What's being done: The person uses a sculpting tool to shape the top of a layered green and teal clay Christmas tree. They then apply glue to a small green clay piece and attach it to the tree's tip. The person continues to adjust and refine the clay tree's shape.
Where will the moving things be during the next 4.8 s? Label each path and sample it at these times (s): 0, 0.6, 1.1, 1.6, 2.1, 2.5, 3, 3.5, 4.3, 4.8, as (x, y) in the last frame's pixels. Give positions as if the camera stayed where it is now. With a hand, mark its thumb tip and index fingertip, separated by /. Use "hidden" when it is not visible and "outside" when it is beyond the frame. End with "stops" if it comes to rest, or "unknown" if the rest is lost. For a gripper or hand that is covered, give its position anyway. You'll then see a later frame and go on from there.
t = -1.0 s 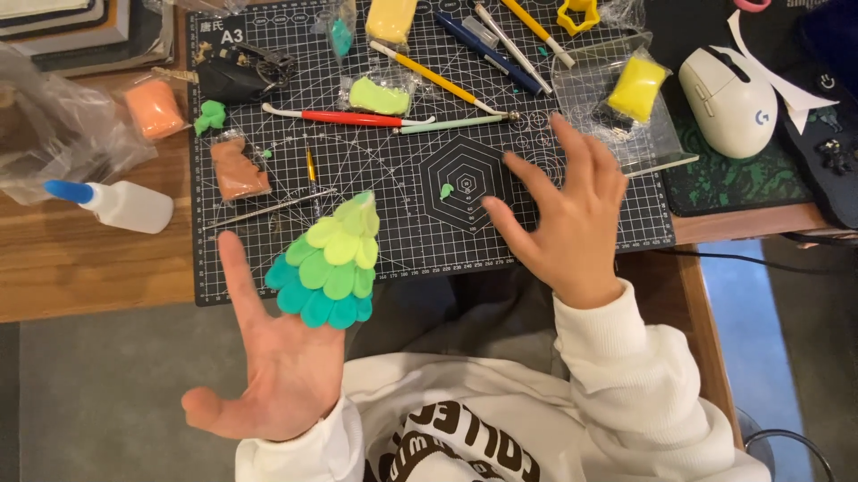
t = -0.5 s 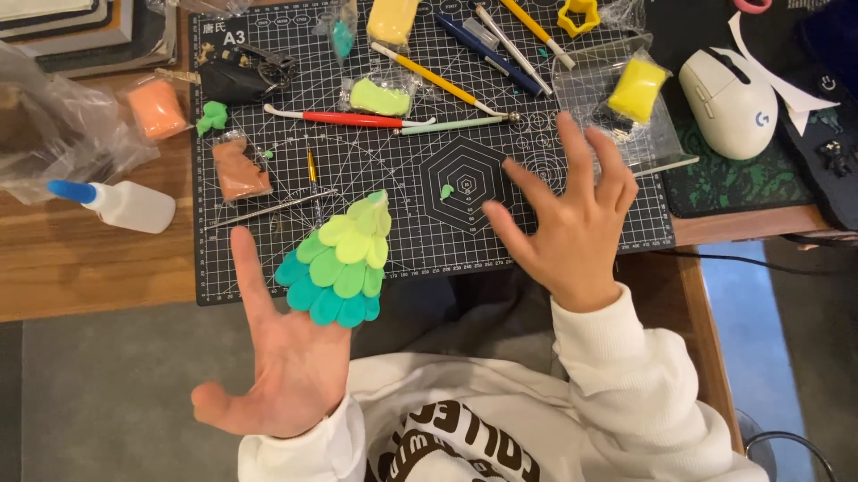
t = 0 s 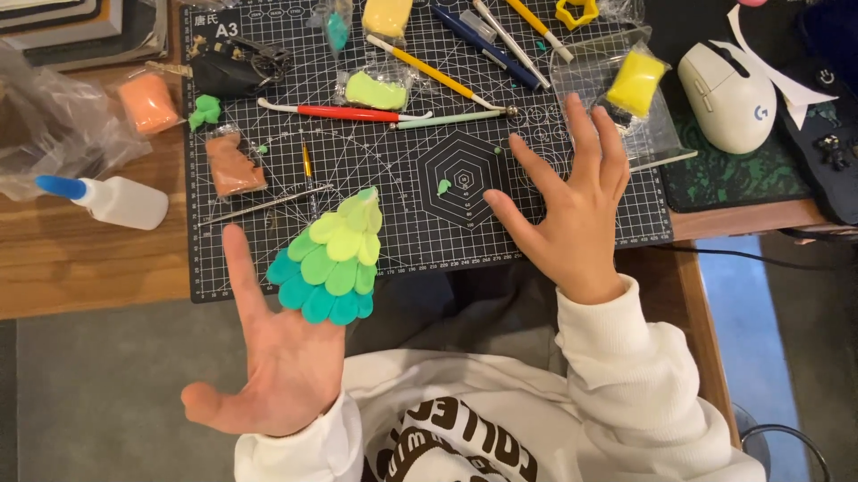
layered green and teal clay tree: (331, 261) (348, 273) (386, 311) (411, 317) (410, 317) (409, 318) (405, 317) (418, 335) (447, 337) (448, 341)
small green clay piece: (497, 150) (496, 146) (478, 268) (494, 273) hidden hidden hidden hidden hidden hidden
left hand: (184, 391)/(228, 230) (198, 419)/(237, 238) (214, 476)/(276, 262) (211, 369)/(335, 239) (214, 373)/(338, 241) (212, 371)/(336, 243) (208, 336)/(347, 239) (236, 292)/(391, 250) (278, 271)/(421, 256) (283, 272)/(424, 261)
right hand: (484, 190)/(505, 142) (502, 142)/(508, 141) (483, 265)/(486, 263) (503, 266)/(503, 261) (487, 267)/(488, 268) (487, 264)/(483, 266) (559, 283)/(609, 263) (552, 319)/(547, 311) (556, 300)/(529, 313) (560, 301)/(525, 316)

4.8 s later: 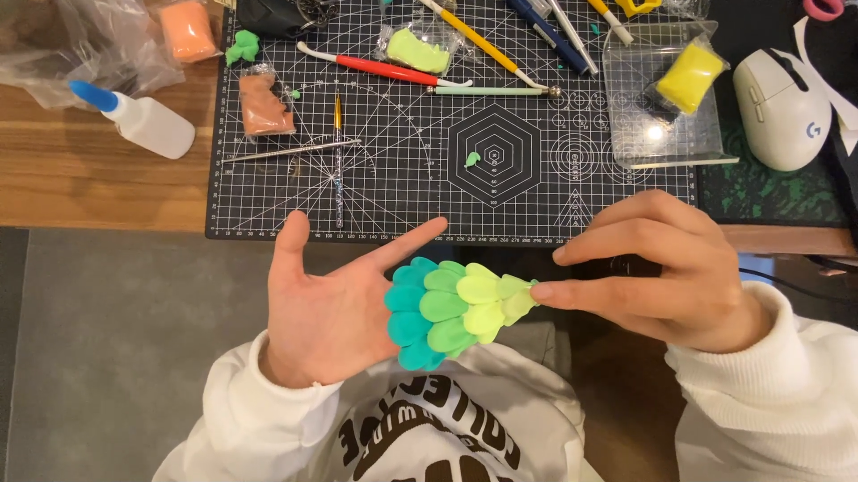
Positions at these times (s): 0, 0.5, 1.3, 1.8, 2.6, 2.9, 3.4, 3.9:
layered green and teal clay tree: (454, 309) (455, 305) (452, 305) (454, 308) (451, 291) (461, 292) (452, 298) (448, 296)
left hand: (301, 213)/(442, 227) (298, 211)/(443, 224) (277, 216)/(436, 222) (276, 217)/(436, 221) (231, 284)/(400, 197) (237, 343)/(391, 202) (227, 363)/(382, 207) (240, 332)/(390, 204)
right hand: (579, 279)/(540, 290) (559, 288)/(542, 285) (576, 286)/(541, 294) (579, 290)/(547, 296) (635, 278)/(623, 269) (594, 298)/(629, 269) (562, 296)/(614, 280) (547, 284)/(585, 256)

